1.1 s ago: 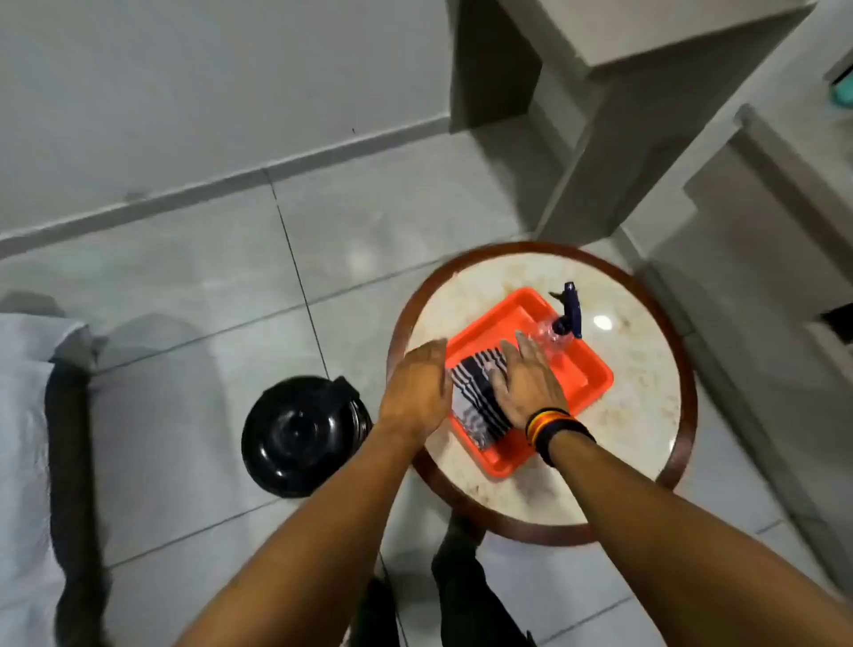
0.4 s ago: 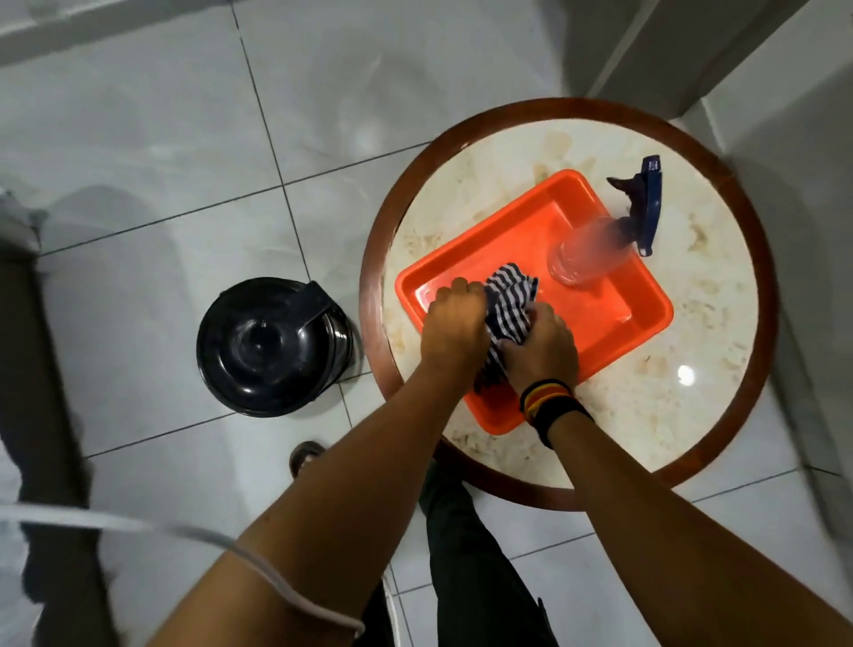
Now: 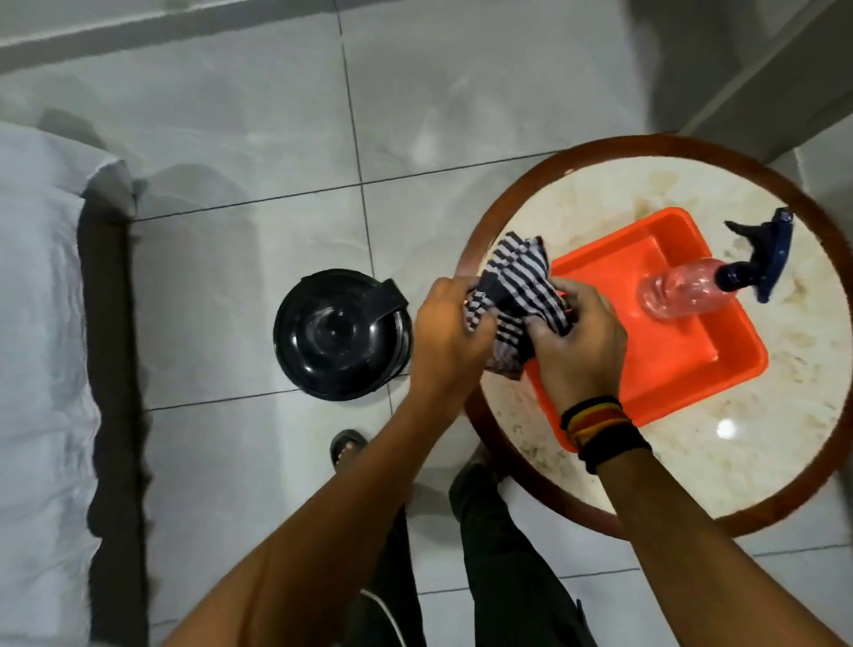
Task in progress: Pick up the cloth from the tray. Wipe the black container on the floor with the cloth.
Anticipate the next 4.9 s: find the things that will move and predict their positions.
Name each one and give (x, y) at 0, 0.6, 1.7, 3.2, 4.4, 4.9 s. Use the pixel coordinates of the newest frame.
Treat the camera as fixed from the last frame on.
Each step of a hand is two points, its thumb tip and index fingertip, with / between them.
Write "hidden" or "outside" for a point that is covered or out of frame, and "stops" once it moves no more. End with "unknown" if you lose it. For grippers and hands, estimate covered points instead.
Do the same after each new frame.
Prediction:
striped cloth: (514, 302) (334, 342) (327, 308) (350, 313) (376, 321) (340, 304)
left hand: (490, 305)/(477, 280) (329, 356)/(319, 344) (345, 364)/(287, 333) (345, 367)/(286, 332) (345, 368)/(286, 333) (316, 350)/(286, 358)
right hand: (534, 320)/(551, 283) (360, 328)/(351, 312) (310, 323)/(326, 284) (341, 332)/(348, 299) (358, 323)/(398, 314) (307, 321)/(345, 285)

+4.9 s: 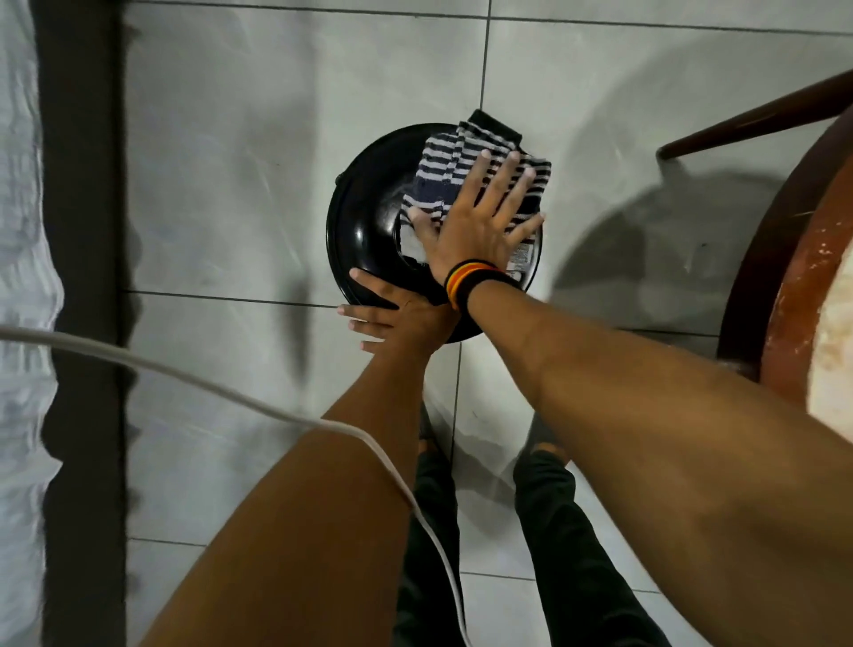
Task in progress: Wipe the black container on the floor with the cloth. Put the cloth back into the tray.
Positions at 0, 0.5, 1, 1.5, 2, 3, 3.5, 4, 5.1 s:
striped cloth: (473, 193) (506, 231) (506, 225) (451, 182) (487, 220) (502, 212) (453, 312) (464, 317) outside
black round lidded container: (432, 232) (433, 231) (434, 230) (437, 250) (439, 248) (442, 246) (441, 241) (436, 247) (436, 247)
left hand: (423, 263)/(364, 266) (471, 289)/(356, 272) (421, 191)/(360, 147) (410, 256)/(363, 176) (420, 217)/(396, 158) (421, 218)/(398, 153) (418, 212)/(392, 158) (455, 314)/(439, 283) outside
right hand: (413, 212)/(489, 161) (487, 246)/(529, 208) (488, 246)/(527, 208) (453, 196)/(445, 144) (475, 245)/(495, 194) (488, 231)/(520, 192) (445, 322)/(476, 299) (468, 330)/(488, 346) outside

